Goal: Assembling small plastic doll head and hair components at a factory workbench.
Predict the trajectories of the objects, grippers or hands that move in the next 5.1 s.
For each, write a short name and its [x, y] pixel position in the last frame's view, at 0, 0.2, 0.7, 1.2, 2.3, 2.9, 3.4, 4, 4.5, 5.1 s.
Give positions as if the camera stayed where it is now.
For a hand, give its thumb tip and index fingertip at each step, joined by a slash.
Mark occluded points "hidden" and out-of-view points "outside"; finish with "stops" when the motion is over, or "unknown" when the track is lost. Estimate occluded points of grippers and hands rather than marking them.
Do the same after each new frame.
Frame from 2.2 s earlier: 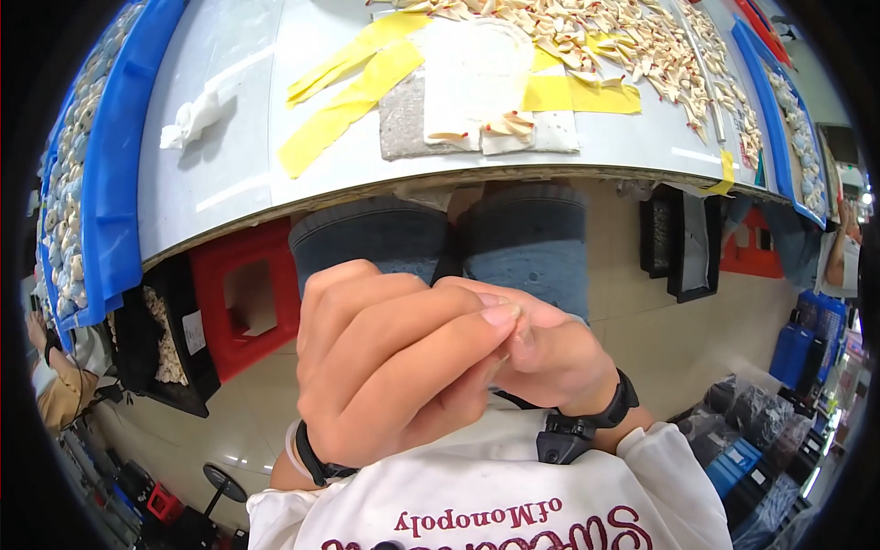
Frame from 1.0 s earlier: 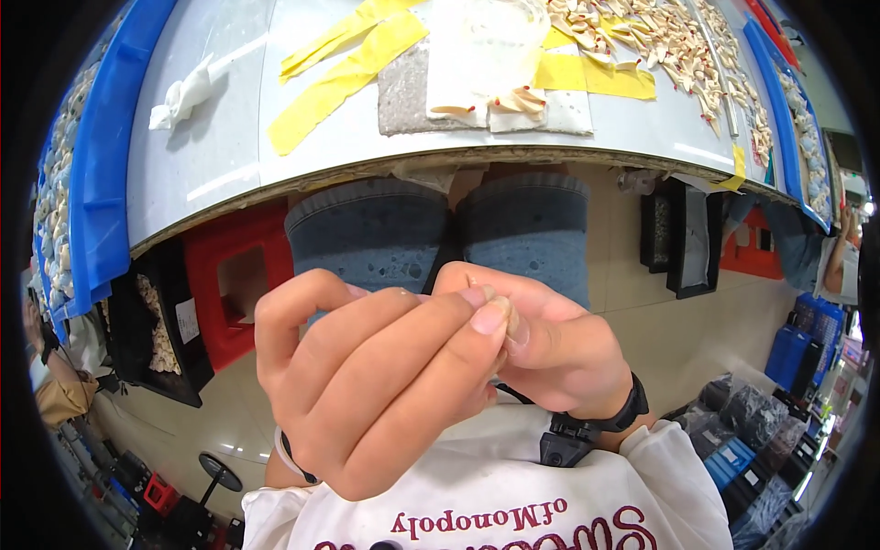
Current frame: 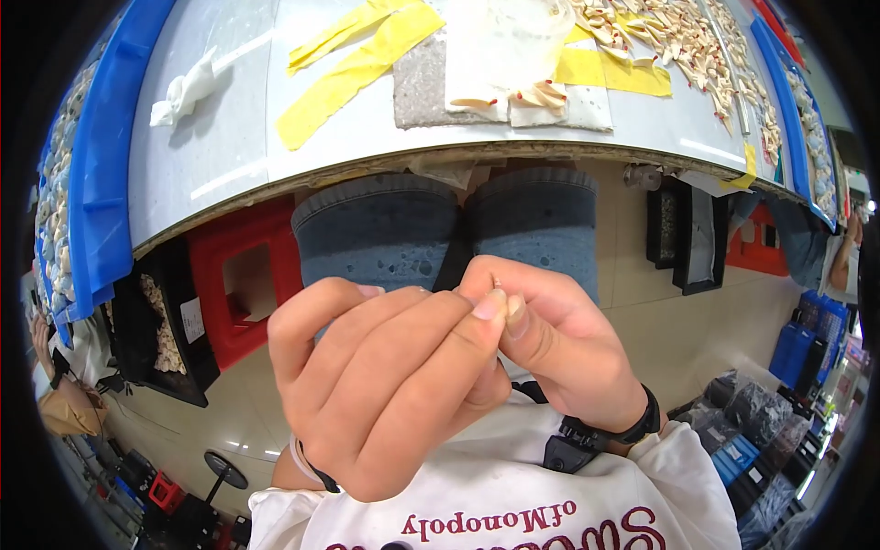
left hand: [482, 306]/[477, 306] [481, 310]/[482, 301] [454, 345]/[480, 317] [525, 351]/[502, 324] [519, 316]/[506, 295] [500, 301]/[503, 307] [517, 301]/[496, 285] [518, 302]/[495, 281] [514, 301]/[502, 278] [513, 293]/[492, 274]
right hand: [503, 298]/[471, 342] [505, 300]/[476, 348] [523, 350]/[488, 340] [570, 322]/[483, 323] [528, 301]/[511, 299] [542, 267]/[524, 282] [529, 282]/[516, 292] [524, 281]/[508, 288] [521, 288]/[511, 290] [518, 281]/[514, 286]

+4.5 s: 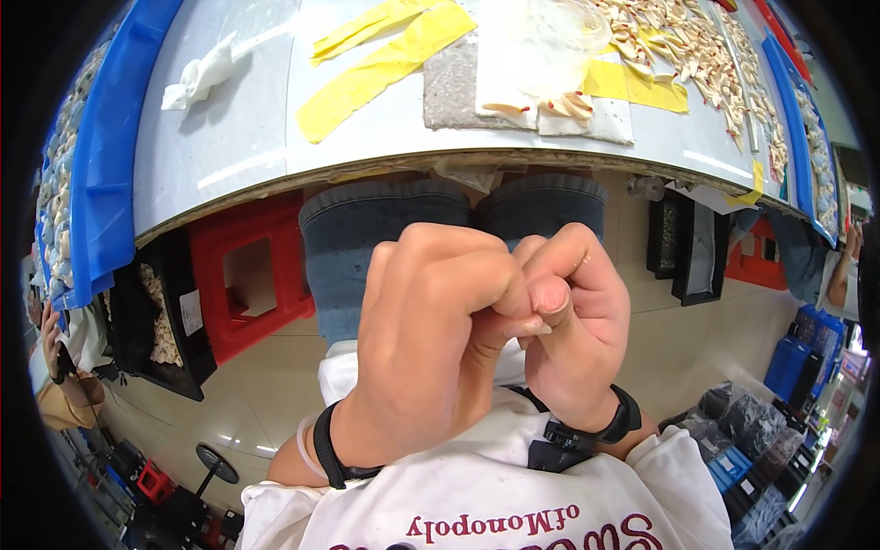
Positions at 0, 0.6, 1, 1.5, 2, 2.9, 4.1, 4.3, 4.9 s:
left hand: [529, 306]/[524, 283] [529, 298]/[514, 279] [526, 298]/[522, 277] [534, 295]/[521, 276] [515, 304]/[547, 269] [541, 299]/[536, 280] [522, 301]/[534, 281] [519, 302]/[541, 282] [548, 330]/[555, 295]
right hand: [542, 294]/[529, 296] [539, 287]/[531, 291] [549, 283]/[536, 288] [541, 282]/[534, 286] [558, 282]/[540, 288] [590, 257]/[543, 294] unknown

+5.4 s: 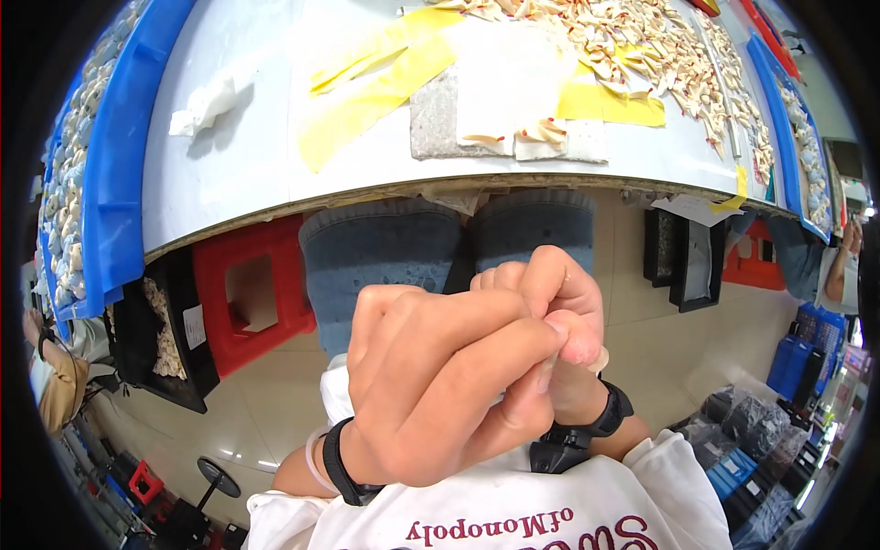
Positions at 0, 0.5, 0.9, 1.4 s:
left hand: [500, 350]/[540, 325] [508, 351]/[541, 321] [516, 350]/[542, 332] [527, 348]/[542, 321]
right hand: [582, 346]/[527, 318] [568, 351]/[536, 330] [566, 340]/[541, 326] [542, 351]/[542, 333]

